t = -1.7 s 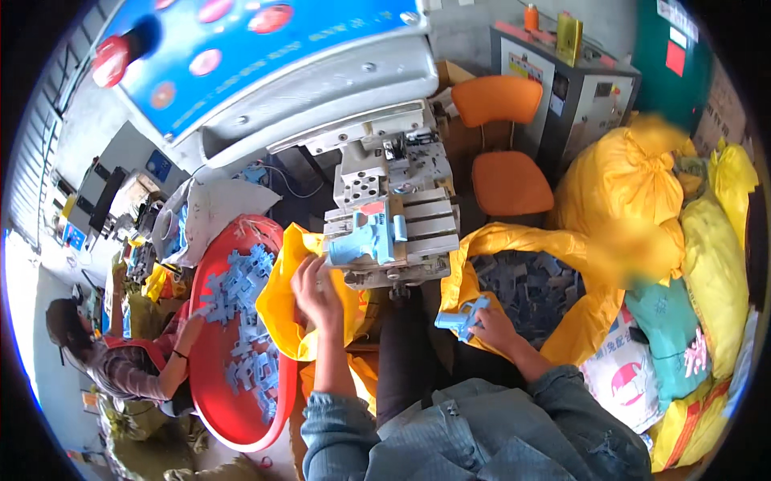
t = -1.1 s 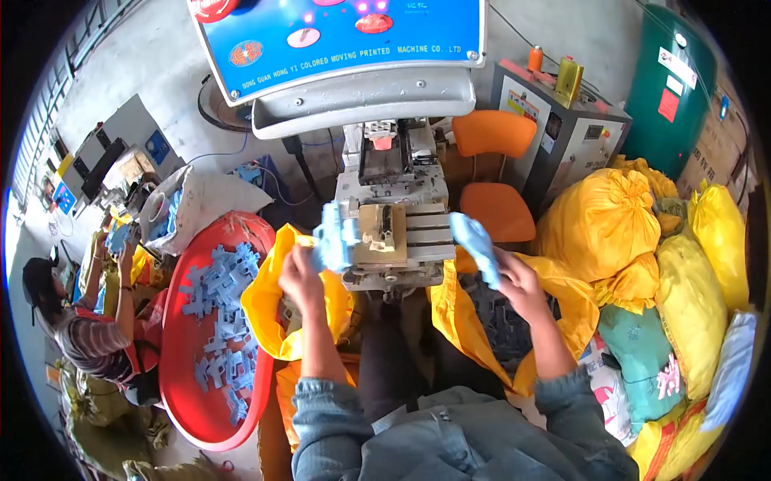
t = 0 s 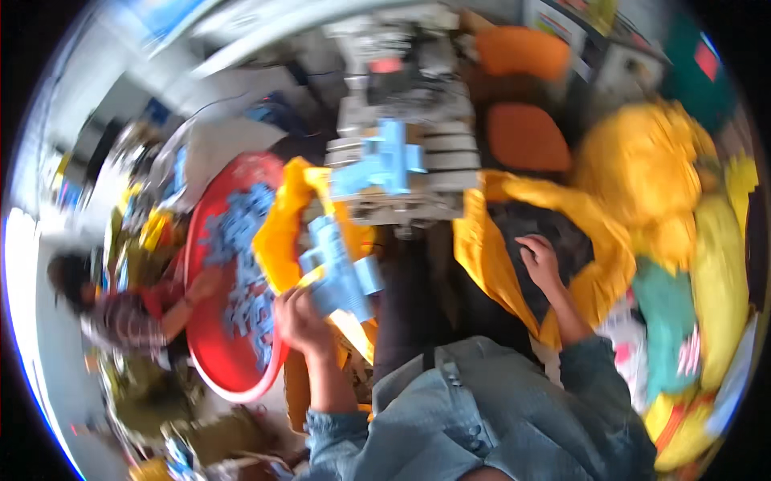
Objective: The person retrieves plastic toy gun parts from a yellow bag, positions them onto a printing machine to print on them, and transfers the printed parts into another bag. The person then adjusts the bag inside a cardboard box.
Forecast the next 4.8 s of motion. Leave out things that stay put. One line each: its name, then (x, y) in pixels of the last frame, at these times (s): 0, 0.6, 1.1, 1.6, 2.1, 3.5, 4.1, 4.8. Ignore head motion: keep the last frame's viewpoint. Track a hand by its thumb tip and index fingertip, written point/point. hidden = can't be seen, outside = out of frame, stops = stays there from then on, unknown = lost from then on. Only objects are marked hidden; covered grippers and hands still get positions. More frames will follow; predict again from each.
light blue toy gun part: (337, 272) (342, 319) (343, 324) hidden hidden hidden hidden hidden
light blue toy gun part: (383, 162) (383, 162) (383, 162) (383, 162) (383, 162) (318, 304) hidden hidden
left hand: (301, 300)/(301, 295) (309, 338)/(311, 332) (320, 346)/(316, 340) (309, 342)/(310, 340) (309, 318)/(312, 317) (291, 315)/(301, 322) (299, 309)/(303, 310) (484, 264)/(486, 259)
right hand: (523, 251)/(519, 240) (543, 279)/(542, 271) (549, 292)/(551, 286) (584, 277)/(584, 275) (570, 271)/(569, 267) (433, 193)/(419, 167) (566, 291)/(569, 285) (543, 270)/(548, 262)

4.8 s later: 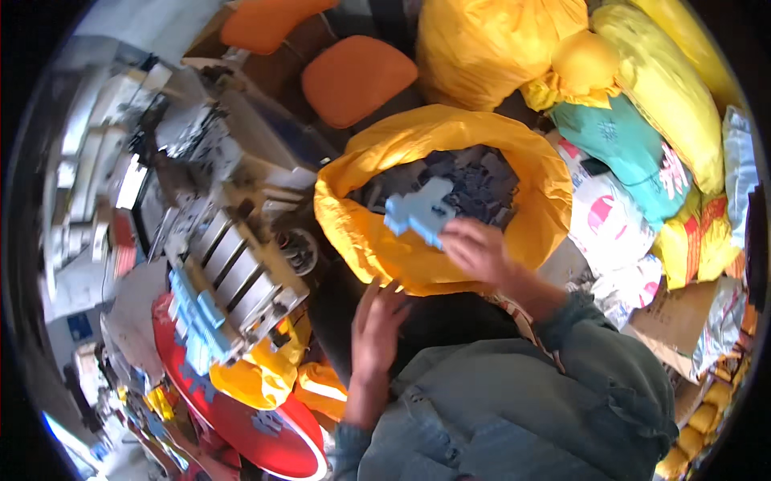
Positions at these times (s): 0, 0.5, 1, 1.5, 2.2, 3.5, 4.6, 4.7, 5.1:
light blue toy gun part: (200, 322) (200, 322) (198, 309) (301, 444) hidden hidden hidden hidden hidden
light blue toy gun part: (422, 212) (399, 341) (265, 276) (208, 300) (213, 306) (200, 318) (186, 361) (253, 409) (339, 408)
light blue toy gun part: hidden hidden hidden hidden hidden (395, 250) (238, 351) (318, 400) (409, 384)
left hand: (372, 302)/(377, 283) (380, 342)/(369, 313) (174, 329)/(181, 326) (246, 416)/(238, 414) (190, 326)/(182, 317) (372, 282)/(379, 266) (176, 398)/(187, 389) (233, 437)/(247, 430) (311, 420)/(316, 419)
right hand: (446, 249)/(444, 239) (409, 324)/(382, 330) (289, 267)/(257, 227) (212, 290)/(200, 274) (231, 309)/(205, 286) (433, 294)/(432, 279) (297, 330)/(244, 335) (359, 368)/(317, 386) (442, 371)/(413, 366)

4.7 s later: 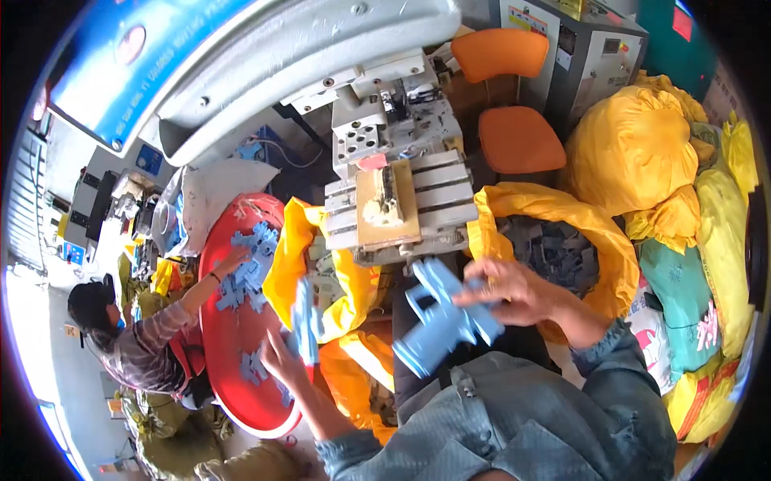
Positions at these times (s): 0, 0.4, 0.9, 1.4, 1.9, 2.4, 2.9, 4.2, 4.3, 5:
light blue toy gun part: (306, 322) (355, 383) hidden hidden hidden hidden hidden hidden hidden hidden
light blue toy gun part: (443, 319) (468, 375) (422, 309) (375, 196) (375, 204) (375, 204) (375, 204) (375, 204) (375, 204) (354, 189)
light blue toy gun part: hidden hidden hidden hidden hidden hidden hidden (515, 297) (506, 293) (482, 163)
open yellow bag of toy parts: (552, 255) (552, 255) (552, 255) (552, 255) (552, 255) (530, 250) (550, 249) stops
left hand: (269, 331)/(284, 336) (324, 376)/(327, 379) (333, 302)/(344, 296) (345, 210)/(342, 201) (318, 282)/(309, 270) (457, 277)/(441, 263) (471, 260)/(464, 239) (524, 282)/(519, 287) (506, 280)/(510, 286) (318, 197)/(318, 200)
right hand: (486, 312)/(458, 302) (500, 376)/(479, 362) (473, 313)/(450, 292) (404, 213)/(389, 195) (529, 249)/(533, 232) (575, 209)/(573, 208) (606, 187)/(603, 182) (568, 244)/(564, 228) (555, 293)/(547, 270) (527, 201)/(513, 178)

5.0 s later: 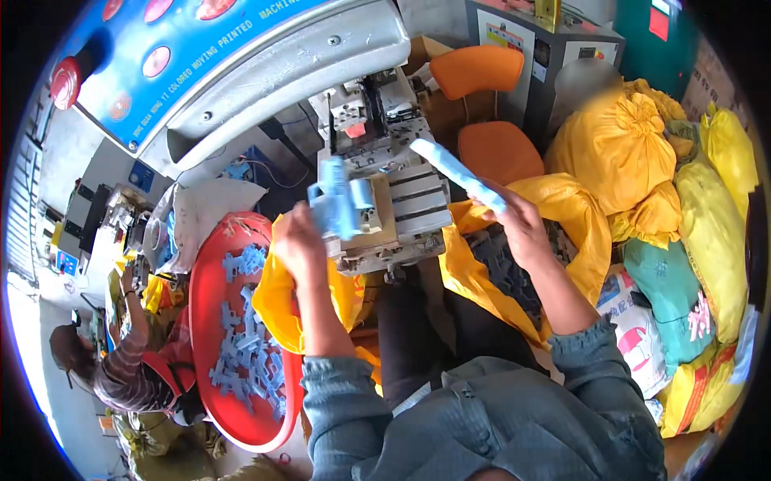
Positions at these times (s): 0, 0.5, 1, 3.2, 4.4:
light blue toy gun part: (337, 201) (301, 372) hidden hidden hidden
light blue toy gun part: (460, 176) (339, 223) (284, 238) (313, 376) hidden
light blue toy gun part: hidden hidden hidden (340, 223) (277, 260)
left hand: (304, 208)/(303, 212) (283, 383)/(289, 378) (304, 380)/(306, 377) (298, 381)/(309, 382) (330, 365)/(335, 369)
right hand: (497, 204)/(483, 183) (382, 224)/(369, 209) (512, 261)/(513, 254) (386, 223)/(370, 209) (542, 270)/(541, 257)

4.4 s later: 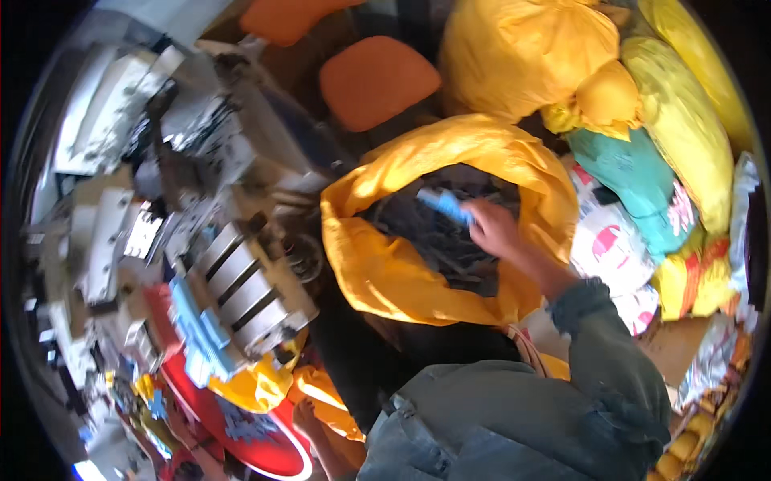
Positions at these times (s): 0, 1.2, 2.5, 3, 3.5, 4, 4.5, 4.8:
light blue toy gun part: (200, 334) (190, 298) hidden hidden hidden hidden hidden hidden
light blue toy gun part: (447, 206) (207, 308) (201, 333) (201, 333) (201, 333) (201, 333) (205, 323) (194, 401)
light blue toy gun part: hidden hidden hidden hidden (454, 173) (420, 283) (425, 281) (410, 228)
left hand: (301, 401)/(308, 400) (166, 384)/(172, 372) (299, 416)/(305, 417) (293, 425)/(300, 425) (288, 411)/(296, 411) (259, 401)/(266, 395) (180, 330)/(182, 321) (190, 417)/(200, 402)
right hand: (474, 225)/(467, 210) (281, 321)/(238, 287) (376, 287)/(367, 279) (466, 151)/(464, 139) (442, 138)/(436, 127) (438, 276)/(431, 263) (456, 291)/(444, 271) (445, 238)/(434, 219)

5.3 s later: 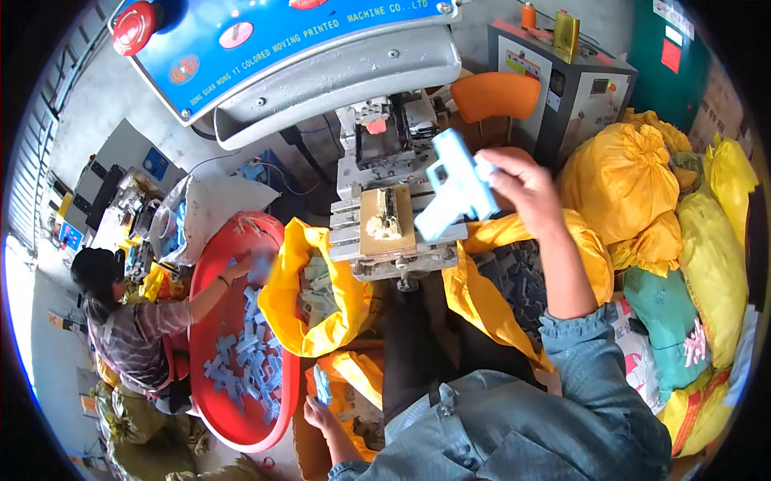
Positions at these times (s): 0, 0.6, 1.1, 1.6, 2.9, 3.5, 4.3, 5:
light blue toy gun part: (455, 186) (413, 331) (409, 325) (387, 241) (376, 226) (376, 226) (376, 226) (383, 215)
light blue toy gun part: hidden hidden hidden hidden hidden hidden (495, 315) (473, 183)
left hand: (307, 395)/(317, 396) (390, 346)/(391, 336) (411, 357)/(385, 328) (370, 265)/(359, 248) (300, 286)/(298, 276) (323, 382)/(322, 381) (345, 354)/(345, 349) (346, 207)/(342, 211)
right hand: (490, 177)/(481, 157) (441, 346)/(426, 322) (444, 339)/(426, 314) (417, 260)/(404, 234) (460, 294)/(459, 280) (524, 282)/(528, 280) (506, 330)/(507, 314) (495, 224)/(483, 198)

